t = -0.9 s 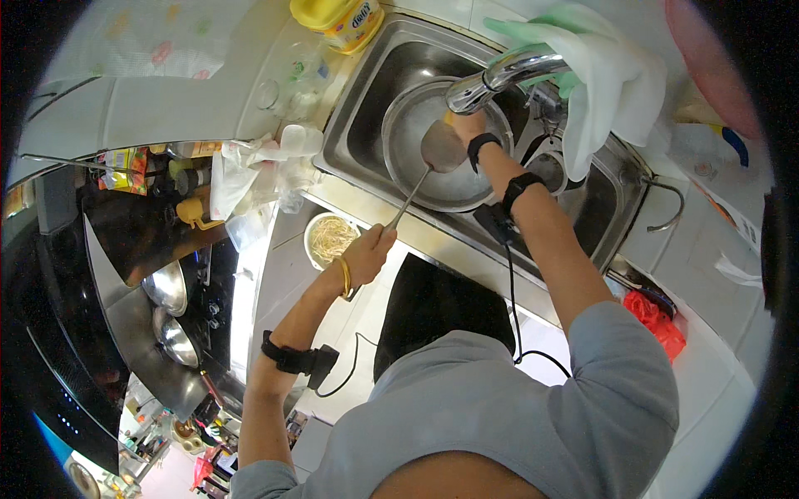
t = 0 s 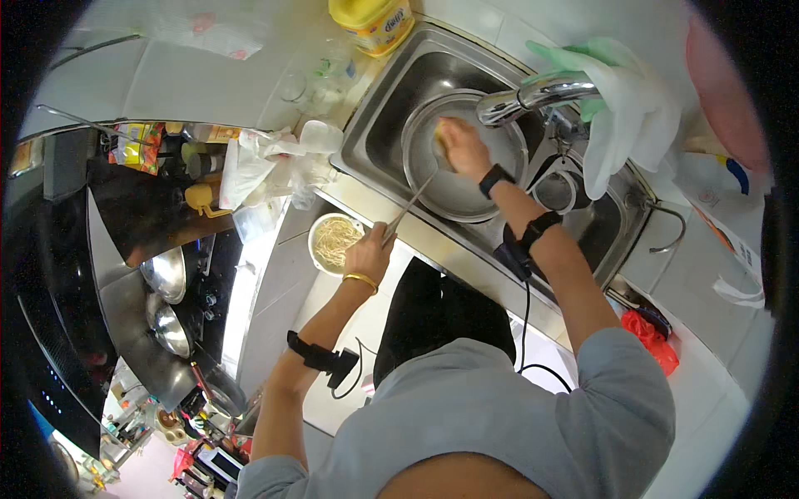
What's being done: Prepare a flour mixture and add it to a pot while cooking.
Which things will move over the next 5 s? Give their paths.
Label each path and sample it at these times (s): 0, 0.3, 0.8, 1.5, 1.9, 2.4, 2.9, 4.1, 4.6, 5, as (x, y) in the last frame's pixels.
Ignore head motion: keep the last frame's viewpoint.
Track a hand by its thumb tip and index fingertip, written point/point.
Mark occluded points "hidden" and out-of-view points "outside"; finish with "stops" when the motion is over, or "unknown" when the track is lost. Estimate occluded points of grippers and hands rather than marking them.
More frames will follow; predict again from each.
metal spatula: (432, 176) (416, 161) (436, 169) (440, 168) (443, 169) (434, 179) (410, 211) (227, 281) (238, 279) (238, 279)
yellow sponge: (442, 136) (490, 160) (469, 173) stops
chrome faucet handle: (566, 126) (566, 126) (566, 126) (566, 126) (566, 126) (558, 110) (575, 147) stops
left hand: (392, 235)/(382, 230) (379, 236)/(366, 229) (406, 228)/(394, 222) (434, 217)/(419, 207) (438, 226)/(436, 213) (409, 233)/(392, 224) (379, 249)/(368, 235) (245, 301)/(239, 297) (253, 293)/(246, 289) (224, 297)/(219, 296)
right hand: (437, 136)/(440, 119) (492, 138)/(493, 133) (469, 116)/(477, 115) (483, 110)/(463, 112) (500, 147)/(500, 141) (540, 121)/(543, 112) (541, 169)/(536, 143) (460, 236)/(467, 217) (447, 243)/(452, 222) (446, 256)/(448, 239)

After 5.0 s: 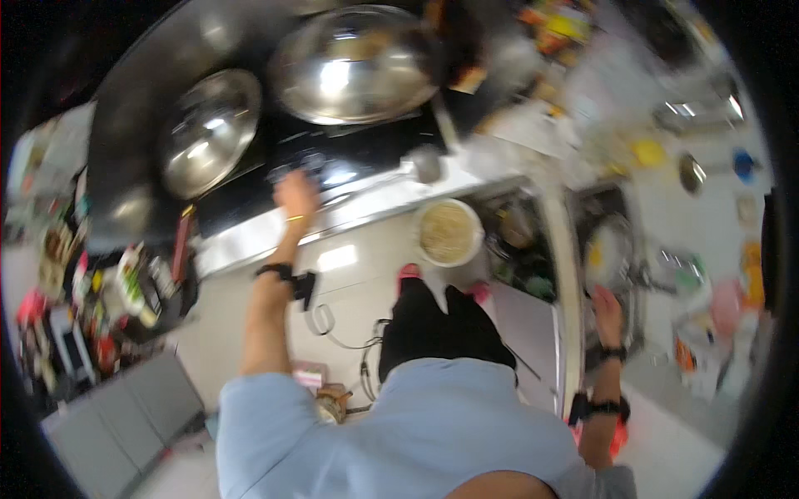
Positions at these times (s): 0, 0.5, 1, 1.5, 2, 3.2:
yellow sponge: (593, 256) (593, 256) (591, 232) (576, 242) (589, 272) (600, 274)
left hand: (309, 181)/(300, 175) (467, 191)/(476, 177) (566, 238)/(571, 218) (568, 234)/(563, 214) (577, 224)/(579, 206) (579, 220)/(582, 203)
right hand: (594, 297)/(594, 288) (593, 292)/(605, 282) (578, 250)/(585, 230) (567, 252)/(567, 246) (576, 285)/(576, 284) (601, 264)/(593, 266)

